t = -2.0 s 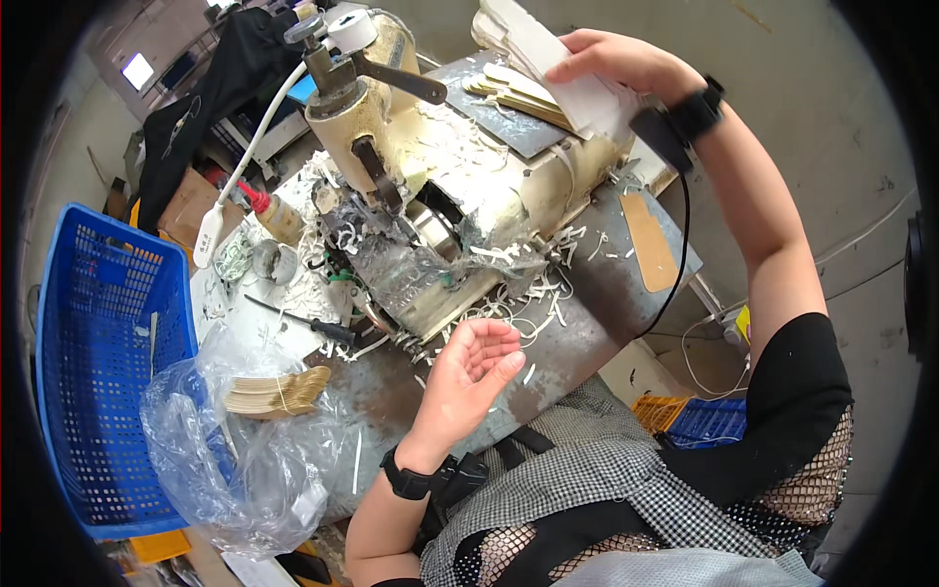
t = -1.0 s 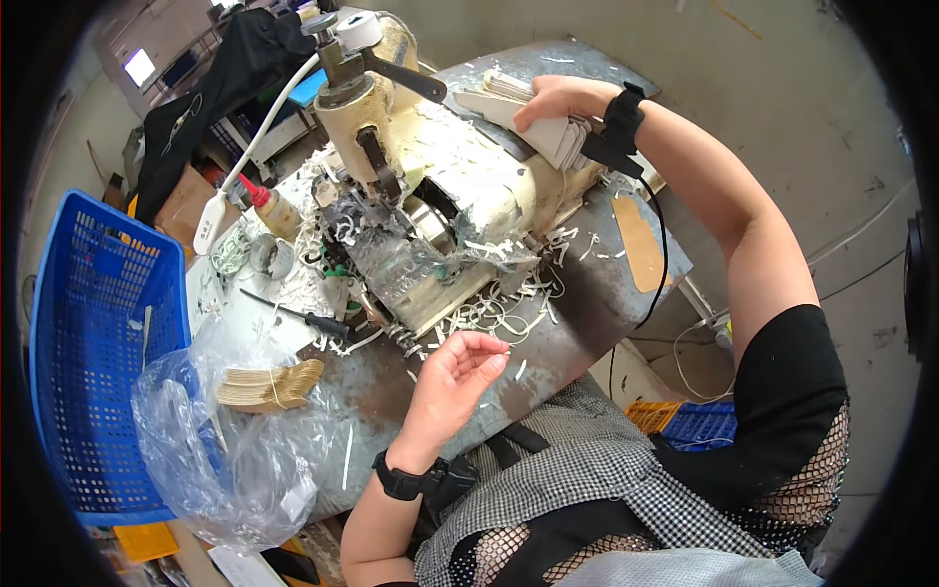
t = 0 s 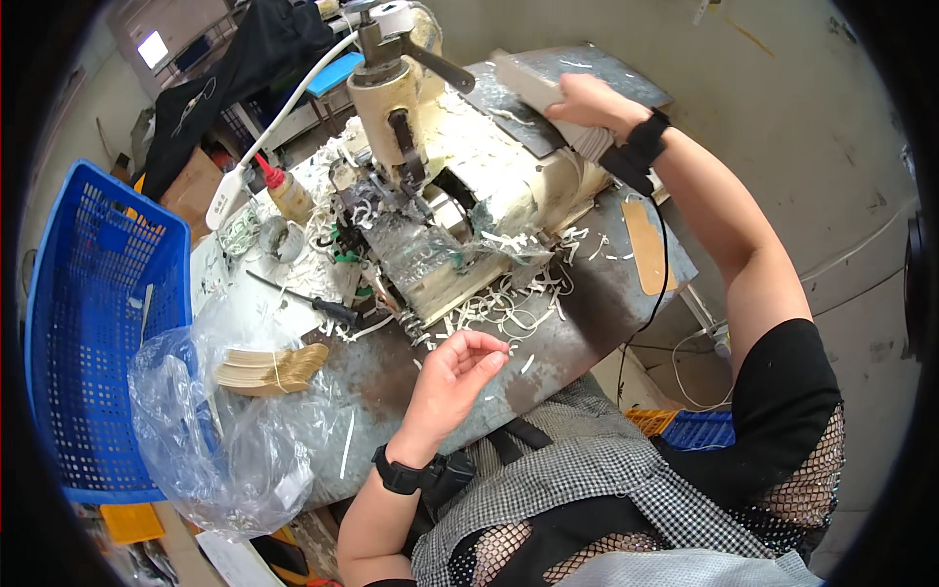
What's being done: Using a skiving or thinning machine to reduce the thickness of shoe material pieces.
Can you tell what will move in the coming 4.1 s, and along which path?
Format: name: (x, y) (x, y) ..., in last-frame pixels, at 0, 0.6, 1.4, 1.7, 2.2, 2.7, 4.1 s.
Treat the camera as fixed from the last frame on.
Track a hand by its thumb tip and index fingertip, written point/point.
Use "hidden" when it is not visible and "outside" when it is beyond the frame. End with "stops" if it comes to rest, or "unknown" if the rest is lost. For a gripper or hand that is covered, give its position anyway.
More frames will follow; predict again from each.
stack of white-backed shoe pieces: (546, 100) (437, 338) (472, 415) (479, 410) (476, 400) (474, 389) (367, 391)
left hand: (497, 356)/(501, 349) (481, 389)/(431, 335) (487, 437)/(477, 397) (501, 448)/(486, 395) (492, 450)/(492, 399) (483, 432)/(497, 388) (338, 424)/(324, 390)
right hand: (550, 114)/(566, 94) (462, 400)/(438, 306) (542, 341)/(541, 331) (525, 325)/(524, 323) (498, 323)/(460, 315) (502, 307)/(468, 348) (378, 439)/(355, 385)

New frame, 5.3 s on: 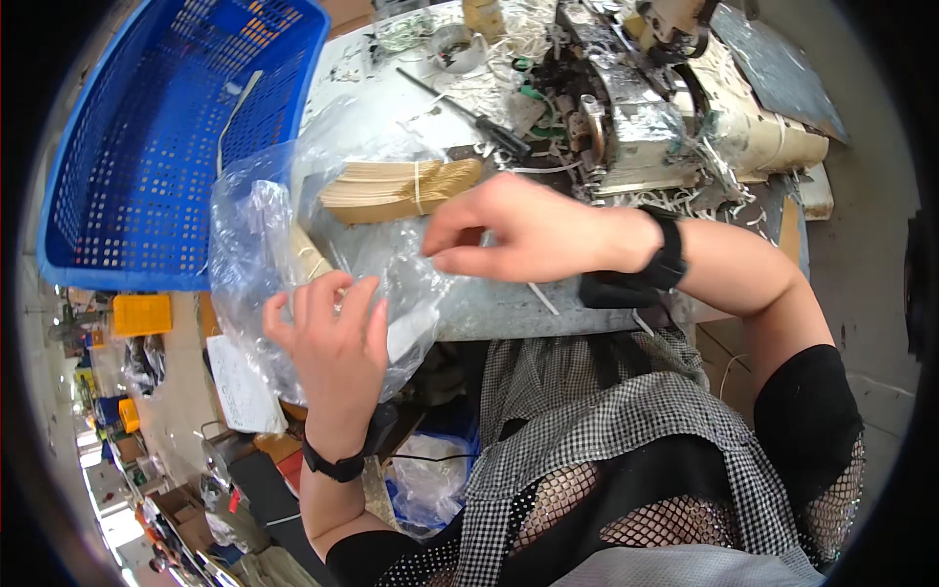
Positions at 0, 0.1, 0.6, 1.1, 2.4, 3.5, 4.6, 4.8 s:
left hand: (374, 310)/(375, 284) (396, 303)/(392, 276) (503, 124)/(501, 123) (507, 93)/(506, 97) (506, 82)/(511, 88) (511, 79)/(515, 97) (518, 86)/(516, 84) (515, 85)/(515, 80)
right hand: (449, 260)/(438, 249) (533, 214)/(522, 206) (709, 125)/(708, 112) (687, 91)/(695, 86) (718, 76)/(721, 76) (726, 80)/(727, 78) (721, 80)/(723, 79) (719, 78)/(722, 76)

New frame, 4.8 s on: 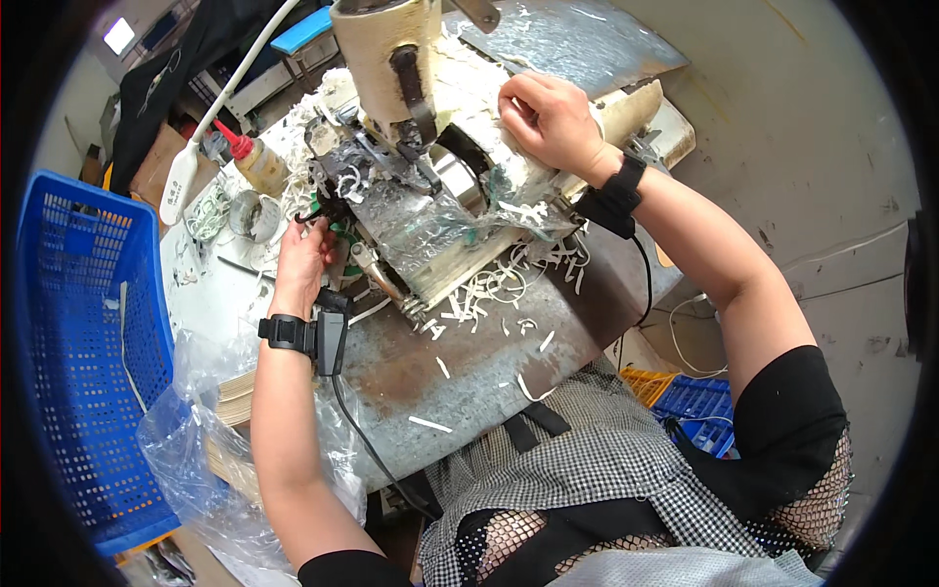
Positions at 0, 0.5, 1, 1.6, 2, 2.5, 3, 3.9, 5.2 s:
stack of tan shoe pieces with white backs: (239, 398) (239, 398) (239, 398) (239, 398) (261, 406) (365, 466) (434, 398) (436, 380) (478, 358)
left hand: (325, 220)/(323, 213) (323, 222)/(321, 216) (300, 298)/(291, 281) (284, 427)/(260, 415) (298, 448)/(264, 436) (384, 468)/(326, 402) (437, 426)/(412, 379) (429, 401)/(409, 371) (251, 259)/(245, 227)
right hand: (506, 107)/(509, 103) (522, 183)/(550, 180) (538, 311)/(541, 301) (383, 419)/(362, 392) (303, 408)/(283, 367) (413, 450)/(401, 412) (475, 392)/(465, 360) (519, 327)/(507, 303) (526, 331)/(490, 309)

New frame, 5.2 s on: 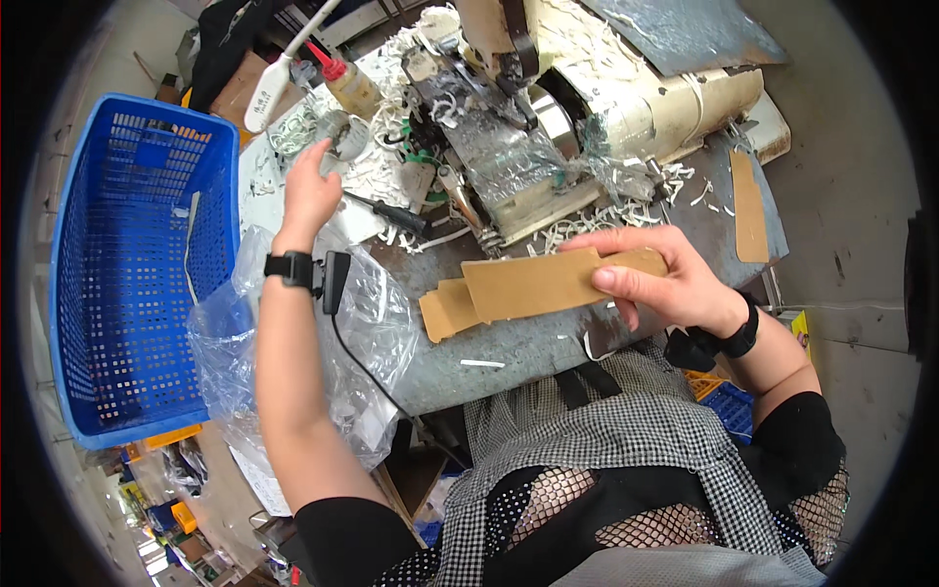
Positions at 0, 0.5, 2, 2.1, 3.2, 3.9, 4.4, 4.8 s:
stack of tan shoe pieces with white backs: (546, 286) (552, 293) (504, 217) (504, 216) (497, 220) (495, 201) (495, 215) (500, 207)
left hand: (333, 176)/(330, 146) (373, 156)/(365, 148) (474, 168)/(466, 187) (476, 169)/(467, 186) (472, 179)/(463, 195) (478, 160)/(466, 183) (471, 174)/(466, 188) (478, 174)/(470, 186)
right hand: (596, 280)/(565, 253) (612, 293)/(580, 262) (593, 138)/(571, 92) (593, 133)/(569, 90) (603, 134)/(576, 77) (598, 154)/(570, 103) (607, 130)/(586, 77) (596, 124)/(565, 81)

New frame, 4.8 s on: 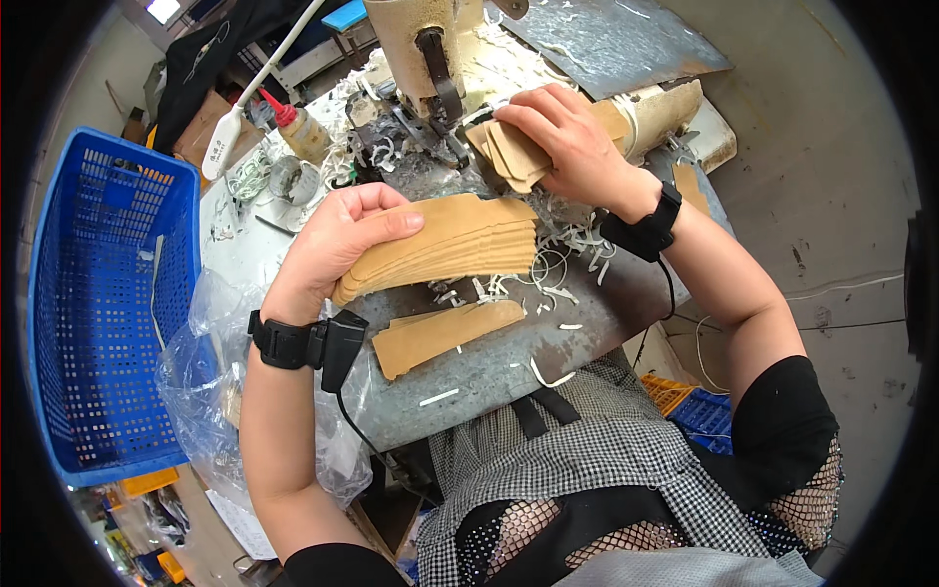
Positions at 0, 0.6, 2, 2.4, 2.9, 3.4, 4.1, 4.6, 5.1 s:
stack of tan shoe pieces with white backs: (440, 244) (441, 241) (436, 232) (435, 239) (436, 240) (522, 157) (536, 146) (533, 150) (518, 169)
left hand: (418, 213)/(412, 225) (423, 208)/(414, 224) (415, 204)/(404, 220) (405, 210)/(399, 224) (410, 214)/(407, 224) (421, 215)/(413, 220) (402, 216)/(400, 221) (407, 215)/(406, 220) (410, 191)/(401, 201)
right hand: (534, 154)/(499, 116) (530, 170)/(512, 127) (527, 182)/(503, 127) (529, 166)/(515, 104) (529, 166)/(510, 108) (531, 174)/(505, 122) (534, 168)/(510, 107) (534, 171)/(511, 112) (527, 183)/(494, 132)

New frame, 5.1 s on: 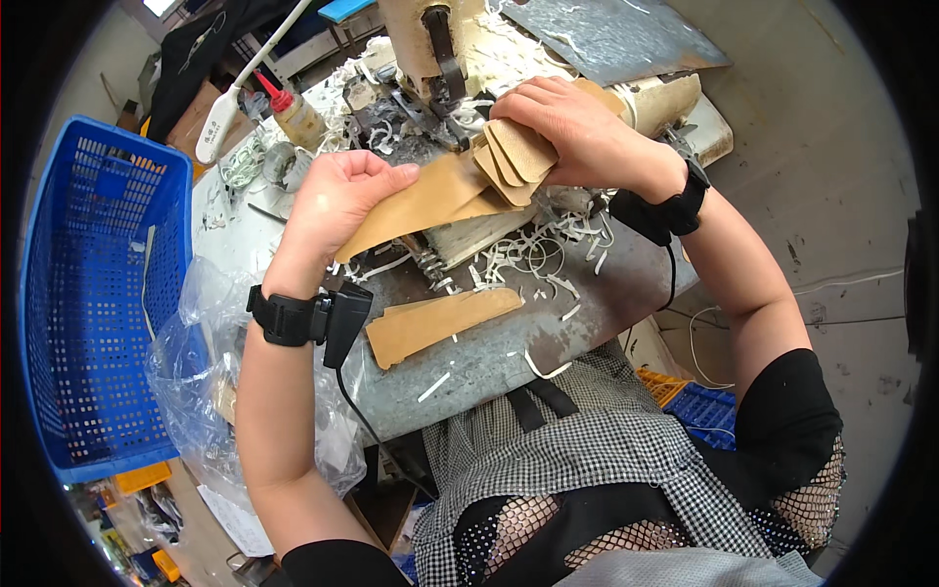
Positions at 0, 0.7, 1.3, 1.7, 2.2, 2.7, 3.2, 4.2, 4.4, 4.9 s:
stack of tan shoe pieces with white backs: (519, 154) (549, 151) (542, 142) (620, 177) (611, 242) (581, 226) (611, 117) (628, 42) stops
left hand: (408, 174)/(399, 185) (417, 173)/(406, 174) (472, 181)/(452, 174) (618, 247)/(605, 213) (630, 268)/(623, 250) (605, 302)/(577, 230) (501, 325)/(506, 262) (407, 393)/(418, 364) (396, 406)/(406, 377) (394, 404)/(396, 376)
right hand: (528, 168)/(496, 116) (547, 160)/(525, 104) (549, 164)/(526, 98) (650, 122)/(554, 96) (614, 147)/(567, 123) (569, 241)/(565, 190) (576, 109)/(567, 87) (527, 100)/(524, 36) (479, 94)/(470, 70) (500, 104)/(499, 95)

